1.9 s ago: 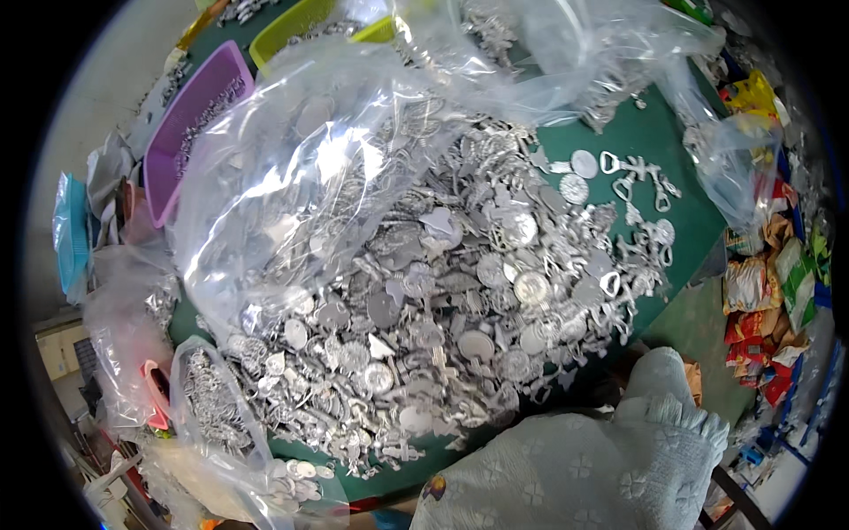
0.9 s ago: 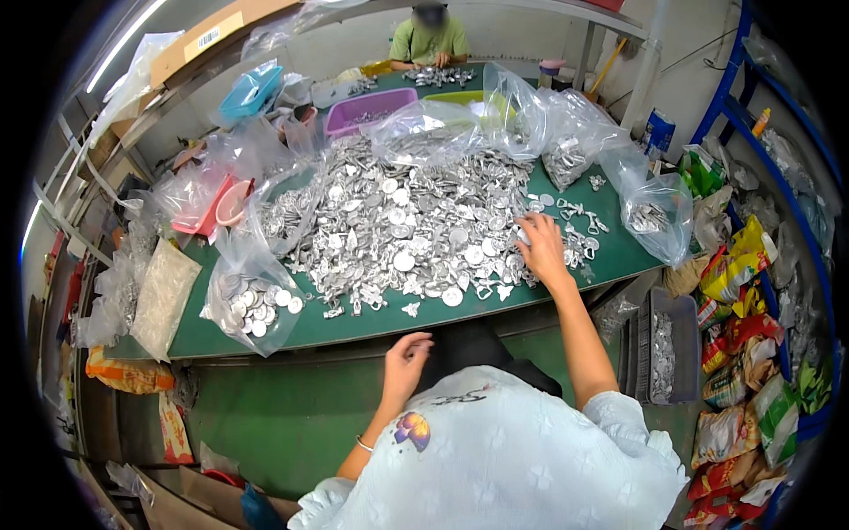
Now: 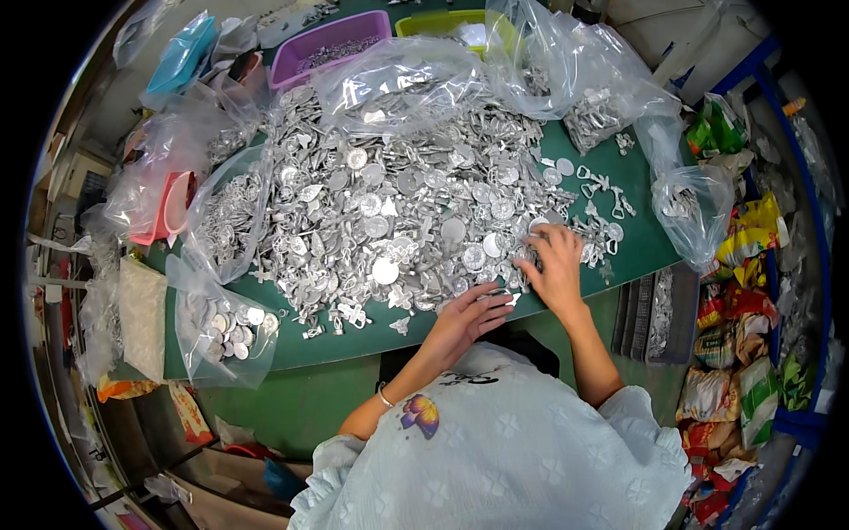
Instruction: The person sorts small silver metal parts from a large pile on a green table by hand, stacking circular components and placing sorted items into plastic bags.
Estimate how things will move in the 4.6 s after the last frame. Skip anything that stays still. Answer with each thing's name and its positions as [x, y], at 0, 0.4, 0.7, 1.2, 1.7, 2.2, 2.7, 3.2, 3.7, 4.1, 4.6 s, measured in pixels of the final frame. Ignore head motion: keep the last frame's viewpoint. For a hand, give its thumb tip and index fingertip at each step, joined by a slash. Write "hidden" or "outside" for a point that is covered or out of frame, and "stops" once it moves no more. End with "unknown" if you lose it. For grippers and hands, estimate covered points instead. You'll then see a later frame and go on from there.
bunch of openwork silver rings: hidden hidden [506, 286] [483, 295] [471, 312] [460, 326] [452, 329] [400, 296] [360, 285] [329, 277] [356, 312]
left hand: [487, 298]/[500, 286] [489, 303]/[504, 293] [484, 282]/[504, 278] [474, 265]/[494, 262] [482, 297]/[495, 277] [474, 295]/[494, 302] [466, 300]/[486, 301] [415, 290]/[400, 264] [368, 259]/[361, 251] [320, 254]/[321, 240] [335, 301]/[345, 279]
right hand: [527, 252]/[533, 242] [525, 263]/[536, 249] [504, 288]/[510, 281] [497, 271]/[501, 256] [498, 208]/[495, 200] [474, 273]/[482, 243] [476, 261]/[487, 247] [437, 267]/[438, 235] [472, 221]/[476, 215] [458, 240]/[457, 232] [410, 285]/[408, 280]

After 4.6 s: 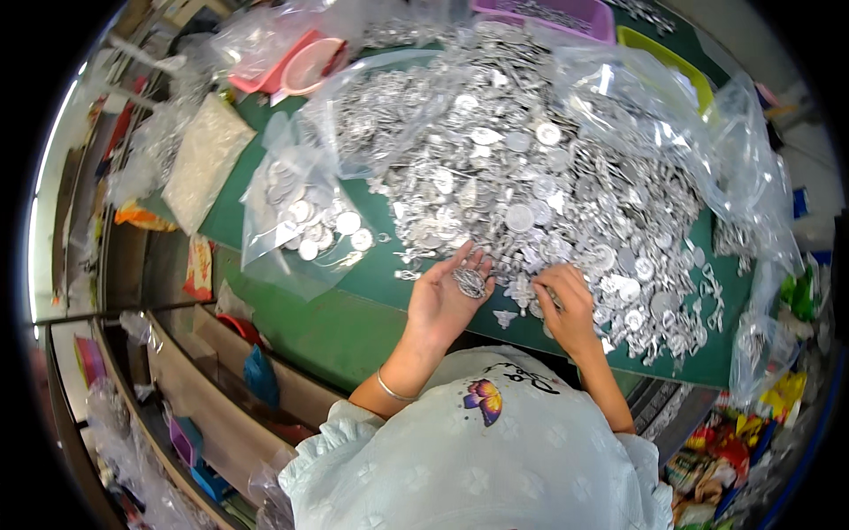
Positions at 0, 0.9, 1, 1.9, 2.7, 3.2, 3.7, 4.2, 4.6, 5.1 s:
small bunch of plain silver discs: [520, 217] [520, 217] [520, 217] [568, 258] [615, 261] [622, 277] [614, 287] hidden hidden hidden
left hand: [456, 260]/[472, 241] [472, 260]/[472, 232] [482, 272]/[482, 243] [523, 278]/[525, 250] [535, 259]/[541, 231] [535, 229]/[537, 219] [556, 241]/[566, 212] [524, 241]/[533, 231] [528, 228]/[538, 203] [502, 186]/[512, 177]
right hand: [538, 287]/[541, 282] [554, 268]/[563, 248] [524, 262]/[532, 228] [573, 251]/[576, 233] [612, 253]/[607, 245] [619, 271]/[615, 254] [617, 266]/[608, 265] [638, 133]/[632, 116] [580, 199]/[582, 175] [555, 159]/[559, 150]

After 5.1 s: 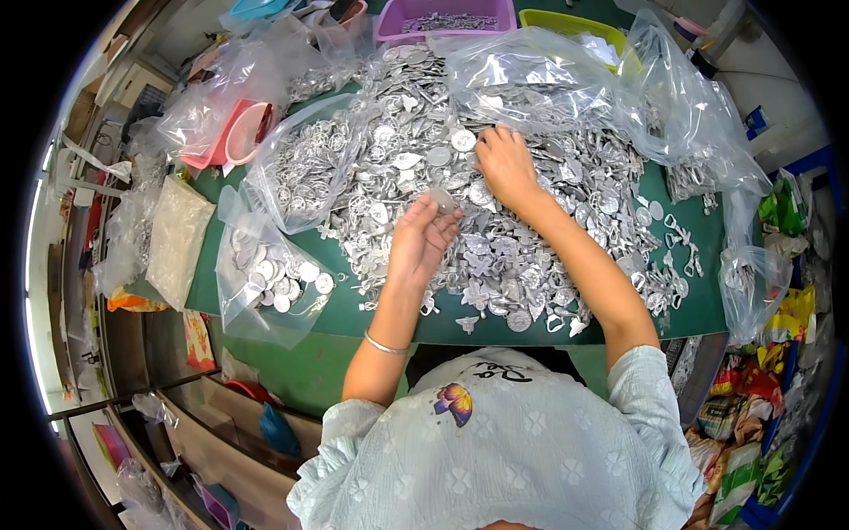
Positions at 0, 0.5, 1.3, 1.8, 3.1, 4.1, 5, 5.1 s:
stack of embossed silver medallions: [442, 203] [441, 243] [457, 281] [460, 273] [507, 283] [519, 296] [506, 283] [506, 283]
left hand: [431, 204]/[438, 193] [422, 216]/[459, 207] [452, 251]/[475, 242] [452, 248]/[469, 245] [509, 254]/[526, 255] [526, 258]/[545, 258] [510, 256]/[527, 254] [510, 256]/[527, 254]
right hand: [478, 163]/[479, 152] [486, 197]/[488, 177] [489, 215]/[490, 201] [467, 156]/[464, 138] [554, 233]/[557, 218] [583, 232]/[583, 222] [576, 219]/[581, 205] [567, 212]/[574, 198]

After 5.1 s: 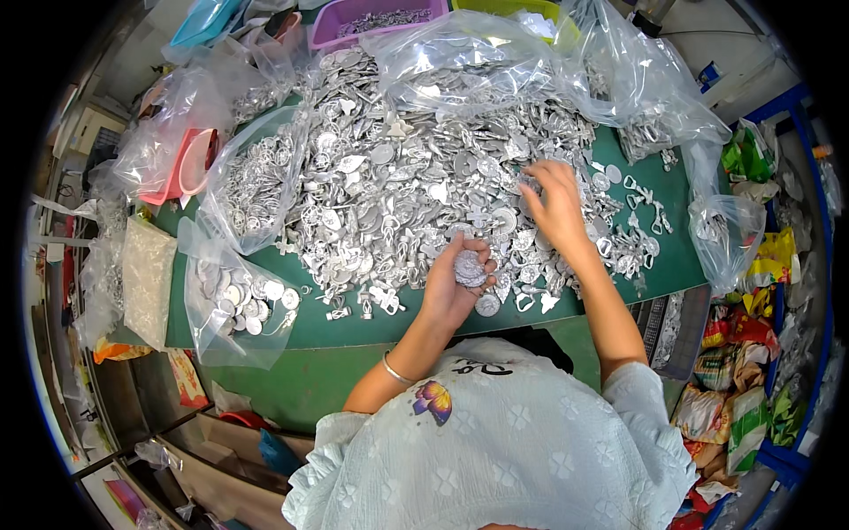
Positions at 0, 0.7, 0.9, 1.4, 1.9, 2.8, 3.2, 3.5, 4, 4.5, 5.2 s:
stack of embossed silver medallions: [470, 268] [464, 254] [467, 260] [475, 266] [471, 248] [426, 231] [461, 262] [486, 261] [484, 269] [485, 273] [481, 279]
left hand: [469, 240]/[486, 236] [459, 228]/[466, 214] [464, 236]/[469, 223] [480, 244]/[482, 226] [466, 234]/[473, 221] [418, 221]/[423, 204] [460, 241]/[465, 225] [482, 241]/[495, 231] [482, 247]/[494, 235] [487, 258]/[497, 243] [487, 264]/[492, 252]
right hand: [523, 188]/[527, 173] [488, 209]/[489, 206] [494, 159]/[495, 155] [501, 167]/[498, 155] [501, 193]/[501, 184] [538, 146]/[538, 141] [548, 159]/[550, 157] [517, 213]/[515, 210] [535, 185]/[531, 186] [517, 168]/[523, 165] [496, 157]/[507, 136]

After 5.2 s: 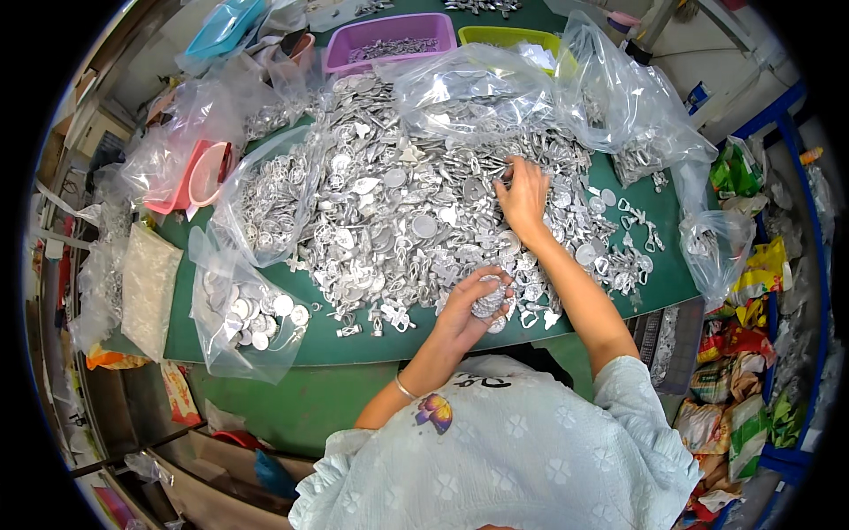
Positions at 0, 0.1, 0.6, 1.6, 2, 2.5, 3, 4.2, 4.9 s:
stack of embossed silver medallions: [488, 297] [488, 296] [472, 258] [392, 214] [393, 221] [395, 223] [395, 222] hidden hidden
left hand: [495, 283]/[498, 271] [493, 282]/[497, 270] [459, 236]/[470, 224] [376, 193]/[390, 183] [383, 202]/[392, 193] [386, 202]/[396, 193] [375, 202]/[397, 188] [240, 305]/[230, 299] [352, 303]/[340, 288]
right hand: [500, 183]/[510, 163] [498, 181]/[510, 161] [499, 220]/[494, 210] [407, 172]/[403, 168] [403, 113]/[401, 103] [415, 103]/[410, 98] [399, 164]/[403, 160] [484, 275]/[478, 270] [448, 241]/[444, 223]

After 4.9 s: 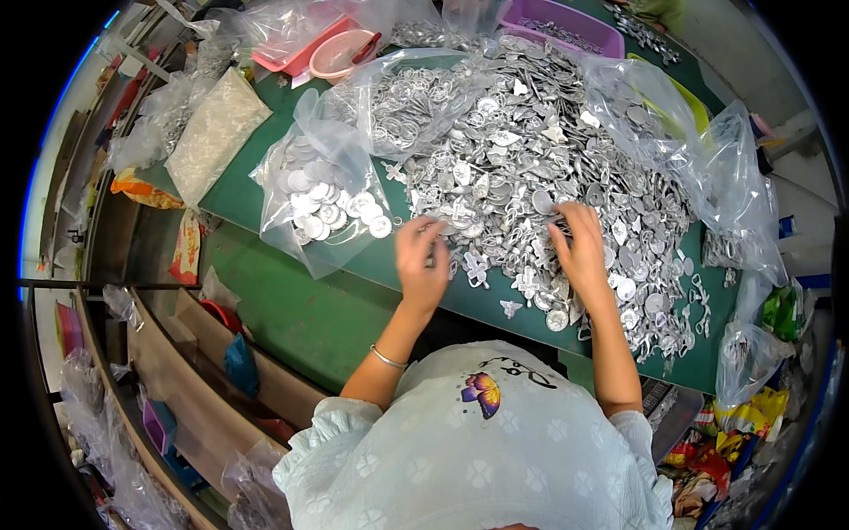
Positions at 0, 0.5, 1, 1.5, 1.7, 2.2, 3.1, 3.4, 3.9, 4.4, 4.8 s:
clear plastic bag of silver discs: [321, 195] [321, 195] [288, 162] [319, 194] [323, 201] stops
small stack of embossed silver medallions: hidden hidden hidden hidden hidden hidden [524, 183] [565, 201] [496, 240] [512, 265] [496, 287]
left hand: [435, 237]/[435, 217] [339, 270]/[320, 277] [223, 183]/[250, 202] [288, 272]/[314, 285] [327, 280]/[351, 292] [479, 234]/[479, 207] [441, 211]/[446, 195] [442, 200]/[442, 181] [492, 243]/[496, 223] [501, 240]/[524, 236] [503, 257]/[515, 254]
right hand: [553, 226]/[558, 209] [416, 242]/[426, 203] [350, 101]/[356, 121] [393, 195]/[397, 202] [446, 223]/[449, 221] [487, 207]/[493, 184] [532, 182]/[535, 180] [579, 193]/[577, 190] [573, 208]/[581, 195] [554, 215]/[558, 198] [571, 213]/[582, 201]

